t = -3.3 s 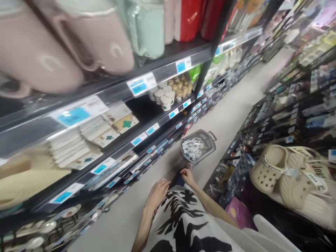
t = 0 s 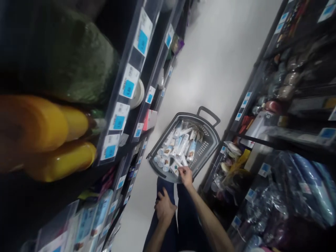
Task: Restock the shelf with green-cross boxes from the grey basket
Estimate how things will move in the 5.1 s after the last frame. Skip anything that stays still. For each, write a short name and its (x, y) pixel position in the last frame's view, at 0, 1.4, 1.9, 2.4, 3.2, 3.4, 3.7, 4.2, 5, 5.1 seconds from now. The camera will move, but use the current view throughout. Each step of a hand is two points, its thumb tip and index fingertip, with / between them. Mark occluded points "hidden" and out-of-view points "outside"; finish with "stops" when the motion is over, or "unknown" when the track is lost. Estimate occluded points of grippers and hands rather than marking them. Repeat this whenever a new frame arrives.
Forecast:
small white green-cross box: (179, 167) outside outside hidden hidden hidden hidden hidden hidden hidden
left hand: (172, 205)/(163, 189) outside unknown

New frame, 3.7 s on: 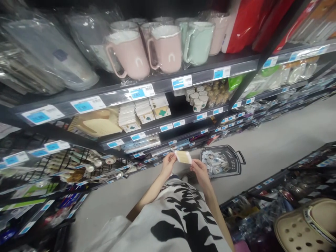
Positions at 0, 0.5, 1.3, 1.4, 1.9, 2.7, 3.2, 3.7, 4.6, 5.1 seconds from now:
small white green-cross box: (183, 157) (175, 162) (180, 161) (181, 162) (182, 166) (181, 169) (185, 164) (185, 166) (193, 171) (188, 166)
left hand: (177, 155)/(176, 155) (171, 157)/(171, 153) (181, 169)/(177, 154) (181, 171)/(178, 155) (183, 176)/(180, 159) (181, 177)/(181, 161) (181, 169)/(186, 164) (183, 167)/(183, 167) (191, 177)/(191, 176) (184, 174)/(189, 164)
right hand: (193, 162)/(191, 162) (182, 166)/(183, 161) (184, 165)/(188, 156) (182, 172)/(189, 153) (182, 176)/(194, 153) (191, 164)/(189, 162) (194, 159)/(192, 162) (193, 161)/(191, 165) (201, 162)/(200, 165) (193, 161)/(195, 161)

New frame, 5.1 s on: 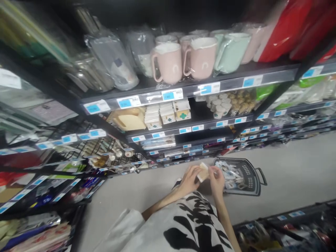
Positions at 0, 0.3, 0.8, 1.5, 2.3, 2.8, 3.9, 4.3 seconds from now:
small white green-cross box: (203, 172) (195, 169) (195, 170) (170, 115) stops
left hand: (198, 180)/(204, 171) (197, 171)/(195, 168) (195, 171)/(195, 165) (171, 116)/(173, 114) (169, 120)/(173, 115) (168, 120)/(173, 115) (165, 117)/(171, 115) (165, 117)/(171, 115)
right hand: (209, 168)/(210, 169) (200, 170)/(205, 165) (197, 173)/(197, 171) (200, 172)/(199, 171) (200, 174)/(199, 173) stops

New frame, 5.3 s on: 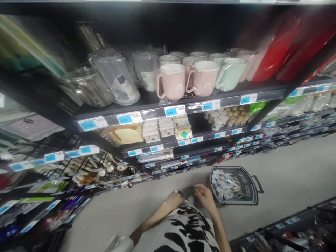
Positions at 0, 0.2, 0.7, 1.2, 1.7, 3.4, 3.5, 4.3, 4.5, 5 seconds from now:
small white green-cross box: hidden hidden hidden hidden hidden (232, 189) (234, 188) (207, 180) (193, 181) (149, 206)
right hand: (196, 188)/(194, 187) (191, 189)/(189, 188) (191, 191)/(190, 189) (213, 184)/(211, 184) (248, 197)/(248, 198) (235, 194)/(232, 192) (237, 194)/(234, 192) unknown

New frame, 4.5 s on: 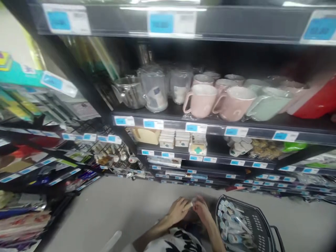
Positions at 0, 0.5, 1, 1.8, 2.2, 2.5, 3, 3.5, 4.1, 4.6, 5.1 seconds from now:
small white green-cross box: (193, 204) (145, 211) (152, 198) (189, 186) (192, 190) (190, 192) (189, 193) (190, 191) (176, 190) (186, 189) (193, 180)
left hand: (187, 208)/(191, 205) (139, 213)/(145, 213) (147, 209)/(149, 199) (189, 196)/(194, 196) (191, 201)/(198, 201) (185, 191)/(186, 185) (185, 183)/(185, 184) (186, 179)/(186, 182) (178, 176)/(176, 179) (181, 174)/(180, 180) (184, 176)/(185, 177)
right hand: (195, 201)/(195, 197) (151, 203)/(153, 205) (158, 189)/(159, 191) (202, 180)/(195, 179) (201, 183)/(197, 182) (197, 184)/(193, 185) (197, 180)/(198, 191) (199, 177)/(197, 187) (203, 174)/(203, 181) (203, 175)/(199, 181) (194, 184)/(195, 181)

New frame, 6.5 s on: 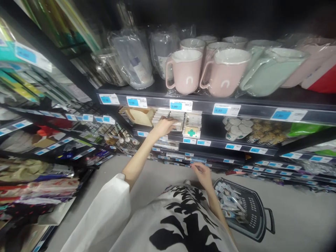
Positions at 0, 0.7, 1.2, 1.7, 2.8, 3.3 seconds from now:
left hand: (175, 127)/(179, 122) (175, 126)/(179, 123) (178, 133)/(179, 133) (169, 189)/(172, 187) (158, 193)/(162, 191) (181, 197)/(183, 191)
right hand: (193, 165)/(191, 167) (194, 167)/(192, 169) (194, 169)/(192, 171) (187, 169)/(187, 184) (177, 201)/(178, 199) (202, 218)/(202, 214)

